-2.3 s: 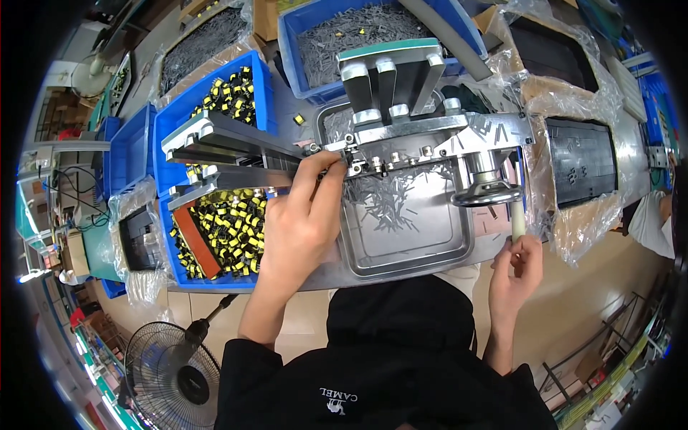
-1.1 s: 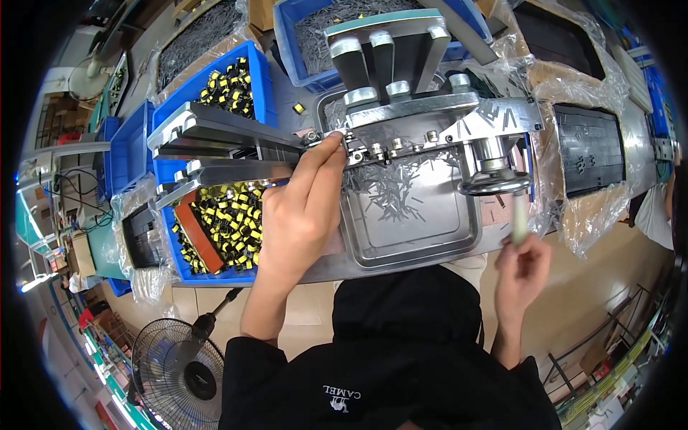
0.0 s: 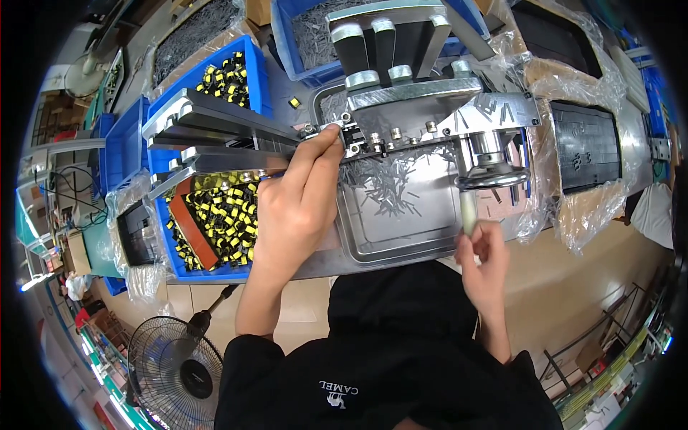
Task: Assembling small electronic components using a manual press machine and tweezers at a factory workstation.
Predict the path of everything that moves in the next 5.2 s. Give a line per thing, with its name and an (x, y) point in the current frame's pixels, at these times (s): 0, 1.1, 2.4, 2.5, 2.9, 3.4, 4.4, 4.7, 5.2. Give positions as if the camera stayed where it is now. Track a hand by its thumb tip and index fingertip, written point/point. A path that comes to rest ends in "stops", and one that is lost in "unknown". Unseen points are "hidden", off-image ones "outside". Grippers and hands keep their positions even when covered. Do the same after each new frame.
small black and yellow transformer bobbin: hidden hidden (346, 228) (340, 222) (341, 243) (346, 270) (352, 244) (364, 252) (367, 257)
left hand: (325, 162)/(336, 145) (330, 172)/(341, 151) (347, 245)/(342, 210) (344, 242)/(331, 205) (349, 257)/(335, 228) (355, 285)/(337, 250) (352, 267)/(336, 232) (358, 270)/(353, 240) (359, 272)/(357, 238)
right hand: (473, 237)/(481, 239) (499, 222)/(504, 227) (483, 211)/(505, 163) (485, 212)/(504, 162) (418, 238)/(407, 212) (400, 204)/(399, 198) (382, 244)/(380, 211) (377, 265)/(374, 234) (381, 267)/(385, 239)

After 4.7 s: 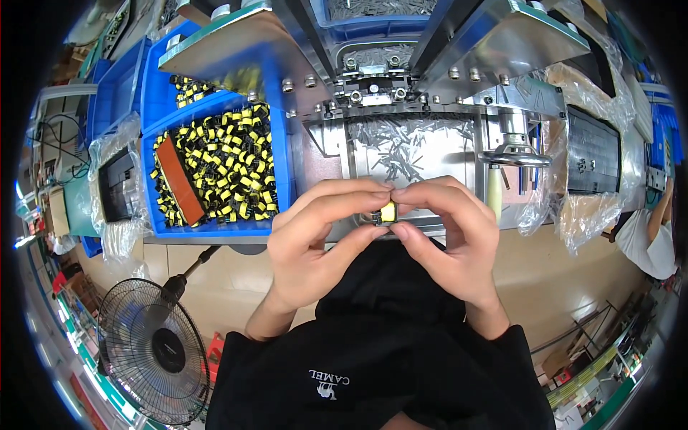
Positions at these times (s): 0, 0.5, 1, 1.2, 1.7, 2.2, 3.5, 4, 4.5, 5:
small black and yellow transformer bobbin: (387, 212) (389, 218) (395, 233) (390, 217) (392, 213) (400, 223) (420, 233) (420, 235) (413, 223) (411, 236)
thin grey metal strip: hidden hidden hidden (411, 224) (416, 214) (418, 230) (429, 237) (432, 236) (429, 230) (423, 247)
left hand: (375, 233)/(378, 197) (377, 235)/(383, 195) (383, 245)/(391, 202) (378, 234)/(386, 194) (380, 226)/(395, 184) (387, 235)/(405, 196) (408, 241)/(425, 207) (406, 249)/(428, 211) (410, 238)/(428, 201) (404, 240)/(423, 213)
right hand: (398, 229)/(402, 193) (403, 231)/(413, 200) (410, 239)/(414, 223) (412, 235)/(422, 220) (419, 230)/(425, 215) (428, 226)/(435, 215) (446, 236)/(454, 222) (446, 239)/(454, 225) (434, 234)/(442, 225) (428, 245)/(430, 229)

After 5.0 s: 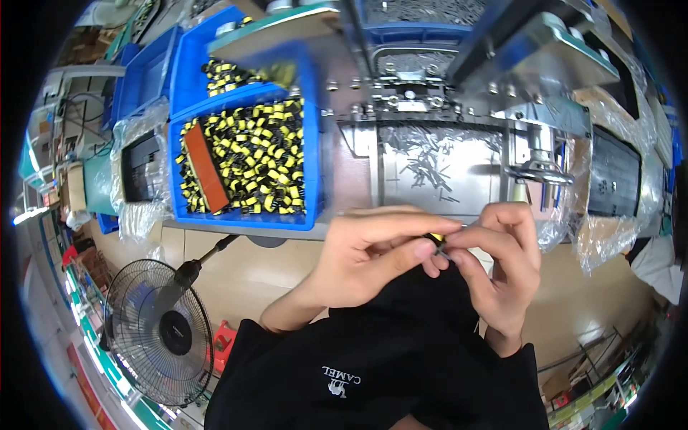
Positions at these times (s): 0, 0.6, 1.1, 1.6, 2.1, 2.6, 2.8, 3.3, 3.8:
small black and yellow transformer bobbin: (434, 242) (442, 252) (442, 254) (428, 245) hidden hidden hidden hidden hidden
small black and yellow transformer bobbin: hidden hidden hidden hidden hidden hidden hidden (220, 146) (344, 194)
left hand: (427, 245)/(448, 220) (432, 262)/(460, 236) (430, 260)/(457, 235) (417, 255)/(438, 230) (245, 103)/(246, 91) (242, 125)/(233, 120) (237, 127)/(232, 122) (234, 137)/(228, 128) (333, 202)/(330, 184)
right hand: (450, 252)/(453, 237) (446, 273)/(455, 251) (448, 264)/(456, 245) (437, 257)/(441, 241) (456, 237)/(464, 235) (463, 231)/(469, 232) (477, 235)/(485, 234) (554, 216)/(538, 233) (556, 236)/(542, 238)

